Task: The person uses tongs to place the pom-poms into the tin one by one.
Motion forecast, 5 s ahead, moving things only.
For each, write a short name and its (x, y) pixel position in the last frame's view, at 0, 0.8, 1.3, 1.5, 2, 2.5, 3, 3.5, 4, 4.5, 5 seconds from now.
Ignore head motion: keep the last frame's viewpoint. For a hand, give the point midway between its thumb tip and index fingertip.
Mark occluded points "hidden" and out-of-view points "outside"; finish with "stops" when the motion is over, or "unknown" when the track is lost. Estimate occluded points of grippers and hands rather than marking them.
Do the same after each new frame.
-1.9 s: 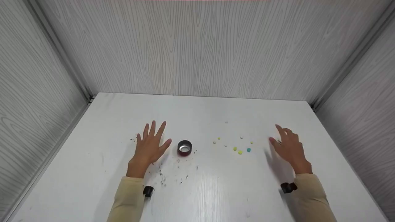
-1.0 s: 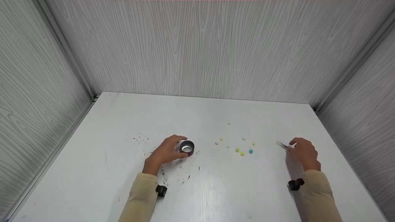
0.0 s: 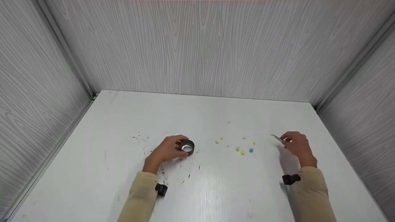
metal tweezers: (280, 139) (257, 135) (255, 137) (254, 137) (253, 135) (240, 136) (221, 137) (209, 139) (202, 142) stops
white pom-pom: (244, 137) (244, 137) (244, 137) (244, 138) (243, 137) (229, 137) (210, 139) (199, 141) (191, 144) stops
right hand: (278, 138) (257, 133) (254, 134) (255, 134) (255, 133) (240, 133) (221, 134) (209, 136) (202, 138) stops

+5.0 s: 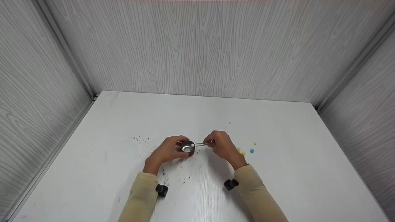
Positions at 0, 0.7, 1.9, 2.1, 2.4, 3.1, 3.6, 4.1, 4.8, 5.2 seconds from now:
metal tweezers: (203, 144) (218, 137) (228, 139) (228, 140) (227, 140) (227, 139) (224, 138) (220, 138) (210, 139) (205, 141)
white pom-pom: (217, 142) (217, 142) (217, 142) (217, 142) (217, 142) (217, 142) (214, 141) (210, 140) (200, 141) (196, 143)
right hand: (204, 141) (216, 134) (227, 136) (226, 137) (226, 137) (227, 136) (224, 135) (219, 135) (210, 135) (206, 137)

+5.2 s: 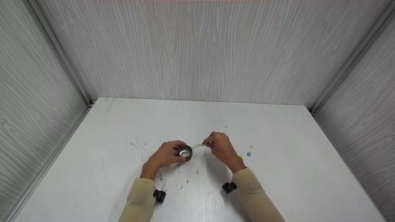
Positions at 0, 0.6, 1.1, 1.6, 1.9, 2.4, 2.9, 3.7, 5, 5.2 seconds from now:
metal tweezers: (202, 145) (199, 148) (198, 148) (202, 145) (207, 143) (214, 141) (218, 140) (225, 140) (229, 141) (228, 141)
right hand: (203, 141) (199, 144) (197, 144) (201, 142) (206, 140) (211, 138) (216, 138) (223, 137) (228, 138) (227, 138)

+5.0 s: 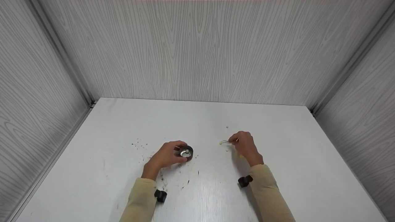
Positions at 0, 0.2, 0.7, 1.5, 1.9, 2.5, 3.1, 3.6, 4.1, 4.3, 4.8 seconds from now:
metal tweezers: (230, 142) (229, 141) (225, 139) (208, 143) (203, 146) (198, 147) (195, 146) (197, 144) (216, 135) (223, 134) (232, 127)
small yellow pom-pom: (220, 144) (219, 143) (215, 141) (199, 146) (193, 148) (188, 150) (187, 148) hidden hidden hidden hidden
right hand: (229, 138) (228, 138) (222, 137) (208, 140) (202, 143) (197, 143) (194, 142) (197, 140) (214, 133) (221, 131) (231, 124)

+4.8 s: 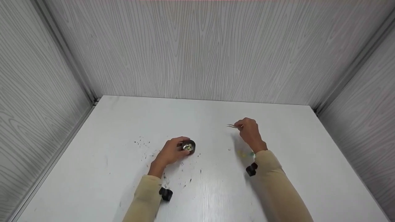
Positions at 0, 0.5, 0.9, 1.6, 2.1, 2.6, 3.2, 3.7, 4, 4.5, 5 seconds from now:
metal tweezers: (235, 126) (238, 125) (237, 126) (237, 126) (234, 128) (231, 130) (236, 125) (236, 126) (235, 126) (221, 134) (205, 140)
tiny white pom-pom: (230, 126) (230, 126) (230, 126) (230, 126) (230, 126) (230, 126) (230, 126) (228, 127) (226, 127) (211, 135) (195, 142)
right hand: (234, 123) (240, 122) (238, 123) (237, 122) (234, 125) (231, 127) (237, 122) (237, 123) (236, 123) (223, 130) (206, 136)

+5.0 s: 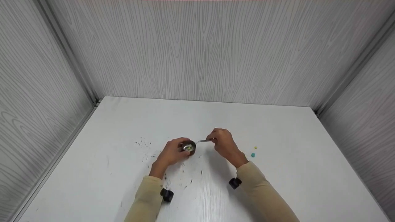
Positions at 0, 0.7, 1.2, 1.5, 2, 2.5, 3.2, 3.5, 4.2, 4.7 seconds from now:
metal tweezers: (206, 141) (203, 142) (218, 140) (232, 141) (253, 139) (265, 139) (265, 146) (265, 146) (266, 143) (253, 140)
small yellow pom-pom: (256, 147) (256, 147) (256, 147) (256, 147) (256, 147) (256, 147) (256, 147) (256, 147) (256, 144) (243, 143)
right hand: (207, 137) (204, 139) (216, 137) (230, 137) (251, 136) (264, 137) (265, 142) (264, 142) (265, 140) (252, 138)

